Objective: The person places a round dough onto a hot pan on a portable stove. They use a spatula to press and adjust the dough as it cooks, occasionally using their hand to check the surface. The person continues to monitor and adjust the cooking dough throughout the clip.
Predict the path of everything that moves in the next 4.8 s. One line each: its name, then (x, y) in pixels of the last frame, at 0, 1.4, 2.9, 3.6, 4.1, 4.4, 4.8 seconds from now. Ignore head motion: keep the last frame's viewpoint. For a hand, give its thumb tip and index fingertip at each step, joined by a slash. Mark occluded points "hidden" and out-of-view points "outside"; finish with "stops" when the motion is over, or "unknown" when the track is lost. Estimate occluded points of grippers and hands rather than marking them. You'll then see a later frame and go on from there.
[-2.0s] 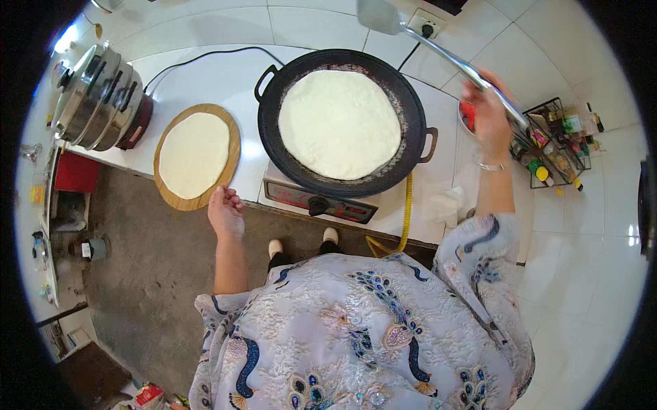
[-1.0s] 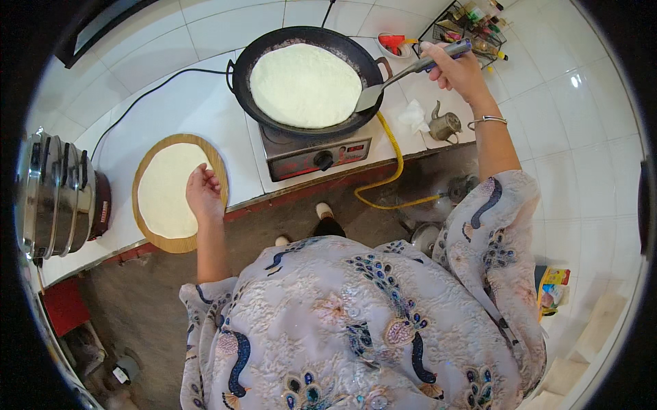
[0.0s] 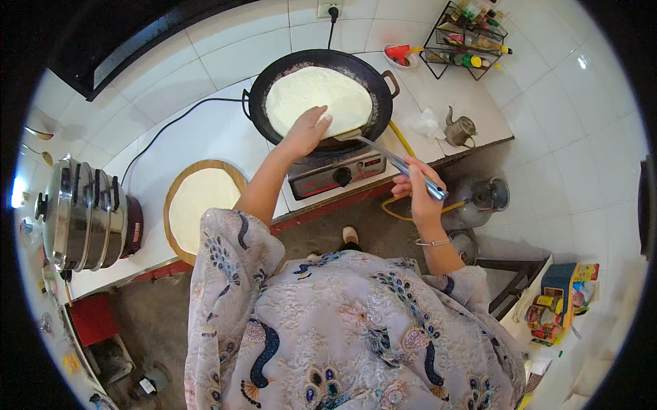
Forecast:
metal spatula with blue handle: (388, 155) (415, 81) (411, 128) (374, 78) (420, 108) (395, 138) (356, 163)
round flatbread dough: (318, 102) (304, 100) (320, 106) (299, 109) (305, 108) (310, 106) (311, 101)
left hand: (327, 118)/(323, 108) (290, 110)/(284, 110) (350, 108)/(340, 106) (330, 85)/(326, 90) (284, 112)/(282, 108) (290, 111)/(291, 106) (313, 118)/(312, 117)
right hand: (413, 167)/(406, 159) (439, 63)/(431, 70) (430, 135)/(425, 130) (400, 94)/(394, 85) (443, 100)/(438, 104) (425, 131)/(417, 135) (382, 180)/(378, 169)

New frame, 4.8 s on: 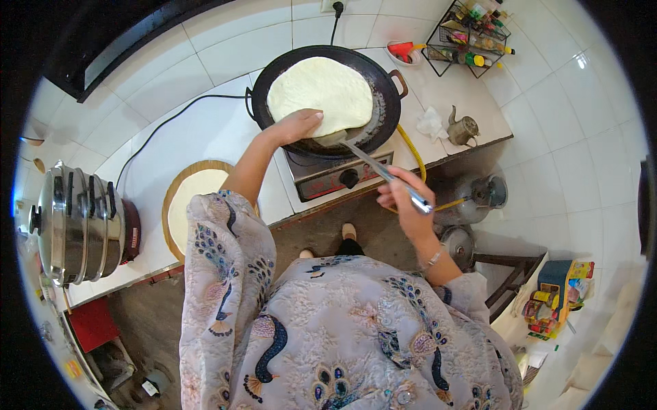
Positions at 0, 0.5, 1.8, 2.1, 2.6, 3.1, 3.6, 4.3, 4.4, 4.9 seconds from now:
metal spatula with blue handle: (370, 162) (440, 148) (446, 103) (436, 124) (369, 157) (437, 139) (412, 93) (446, 112) (435, 119) (407, 127)
round flatbread dough: (319, 97) (344, 106) (331, 102) (331, 103) (322, 95) (337, 103) (331, 103) (325, 105) stops
left hand: (319, 115)/(317, 113) (363, 117)/(353, 119) (302, 102)/(293, 98) (289, 99)/(284, 95) (326, 120)/(321, 119) (330, 112)/(321, 115) (319, 121)/(307, 129) (300, 162)/(298, 150) (285, 189)/(286, 178) (245, 211)/(255, 203)
right hand: (397, 180)/(391, 168) (463, 154)/(456, 149) (463, 98)/(458, 101) (458, 113)/(451, 119) (396, 177)/(389, 165) (458, 148)/(451, 141) (432, 101)/(424, 94) (470, 105)/(462, 106) (454, 105)/(448, 110) (433, 106)/(427, 118)

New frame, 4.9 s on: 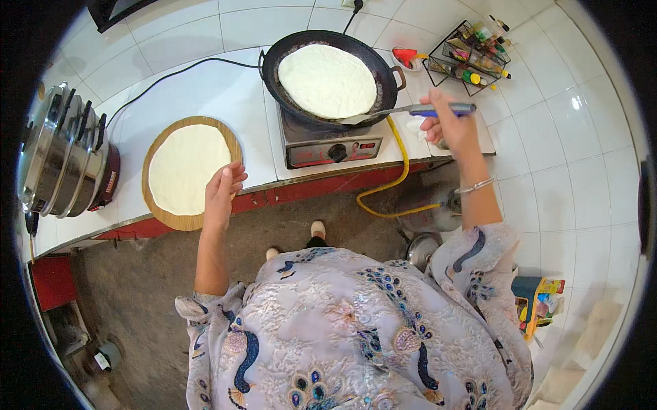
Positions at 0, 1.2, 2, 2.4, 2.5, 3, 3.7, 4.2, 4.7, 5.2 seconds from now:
metal spatula with blue handle: (404, 109) (391, 93) (438, 96) (404, 100) (402, 99) (377, 133) (423, 109) (397, 48) (362, 37) (376, 30)
round flatbread dough: (326, 81) (329, 85) (329, 85) (329, 85) (329, 85) (330, 74) (331, 79) (334, 86) (323, 96) (324, 97)
left hand: (228, 168)/(240, 164) (201, 191)/(216, 185) (199, 178)/(216, 172) (225, 171)/(240, 168) (225, 170)/(240, 167) (235, 126)/(251, 124) (249, 110)/(261, 110) (229, 164)/(238, 160) (217, 181)/(226, 174) (243, 141)/(253, 139)
right hand: (432, 92)/(424, 105) (429, 86)/(419, 88) (498, 102)/(478, 101) (433, 77)/(430, 90) (427, 77)/(426, 92) (406, 145)/(401, 144) (449, 123)/(446, 123) (431, 38)/(427, 42) (387, 19)/(387, 23) (410, 10)/(407, 13)

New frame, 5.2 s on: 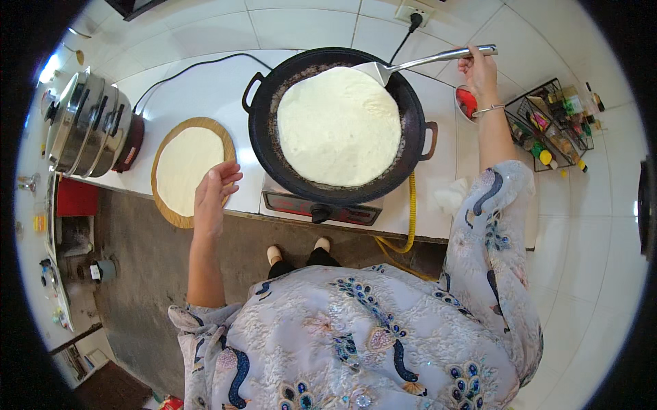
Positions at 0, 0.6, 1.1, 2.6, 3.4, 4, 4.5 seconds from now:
metal spatula with blue handle: (423, 61) (492, 121) (454, 166) (422, 162) (373, 199) (427, 178) (438, 160)
black stove knob: (320, 213) (320, 213) (320, 213) (320, 213) (320, 213) (322, 200) (333, 203)
left hand: (213, 169)/(233, 163) (299, 127)/(302, 108) (323, 106)/(318, 110) (268, 197)/(264, 168) (269, 192)/(275, 189) (317, 198)/(327, 205) (324, 205)/(332, 211)
right hand: (472, 46)/(467, 50) (557, 164)/(551, 156) (494, 241)/(480, 229) (407, 233)/(410, 214) (351, 260)/(359, 243) (407, 249)/(413, 229) (433, 227)/(433, 207)

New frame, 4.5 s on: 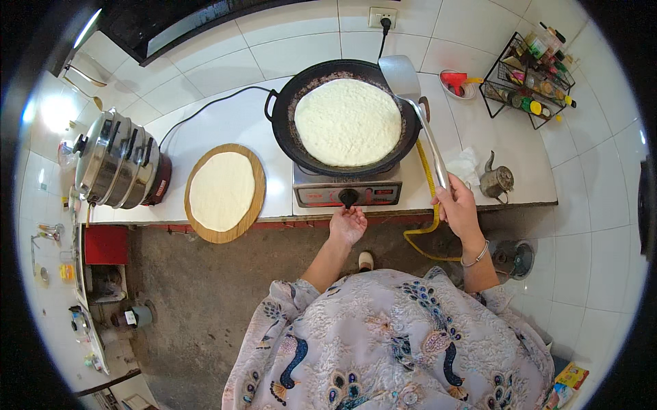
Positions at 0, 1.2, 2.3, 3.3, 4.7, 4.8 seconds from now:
metal spatula with blue handle: (426, 128) (403, 144) (404, 178) (412, 159) (429, 114) (426, 114)
left hand: (343, 206)/(351, 208) (396, 161)/(401, 160) (245, 220)/(255, 215) (245, 201)/(254, 199) (257, 199)/(266, 195) (258, 199)/(266, 195)
right hand: (439, 188)/(436, 173) (429, 208)/(423, 197) (492, 223)/(470, 200) (487, 197)/(472, 182) (438, 107)/(441, 107) (437, 104)/(441, 106)

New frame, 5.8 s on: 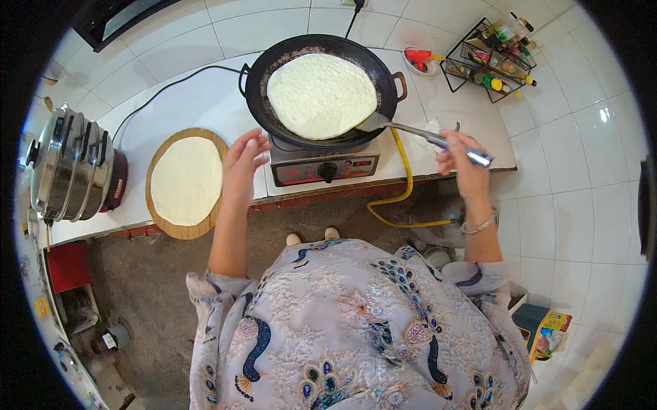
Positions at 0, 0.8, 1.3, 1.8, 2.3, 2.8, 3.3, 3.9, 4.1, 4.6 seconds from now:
metal spatula with blue handle: (419, 132) (367, 109) (420, 100) (428, 72) (424, 71) (360, 38) (332, 31) (406, 43) (420, 57) (416, 117)
round flatbread dough: (321, 96) (316, 78) (314, 90) (314, 90) (314, 90) (314, 104) (316, 112) (304, 95) stops
left hand: (254, 140)/(261, 131) (249, 141)/(249, 128) (238, 147)/(239, 135) (236, 154)/(235, 141) (250, 153)/(248, 141) (238, 200)/(232, 190) (236, 218)/(228, 208) (253, 155)/(249, 145) (261, 141)/(259, 129) (241, 140)/(244, 129)
right hand: (449, 136)/(441, 133) (391, 113)/(382, 108) (469, 103)/(458, 101) (452, 59)/(452, 62) (461, 64)/(456, 67) (395, 20)/(392, 24) (352, 4)/(347, 9) (426, 24)/(421, 31) (438, 35)/(435, 46) (459, 98)/(448, 108)

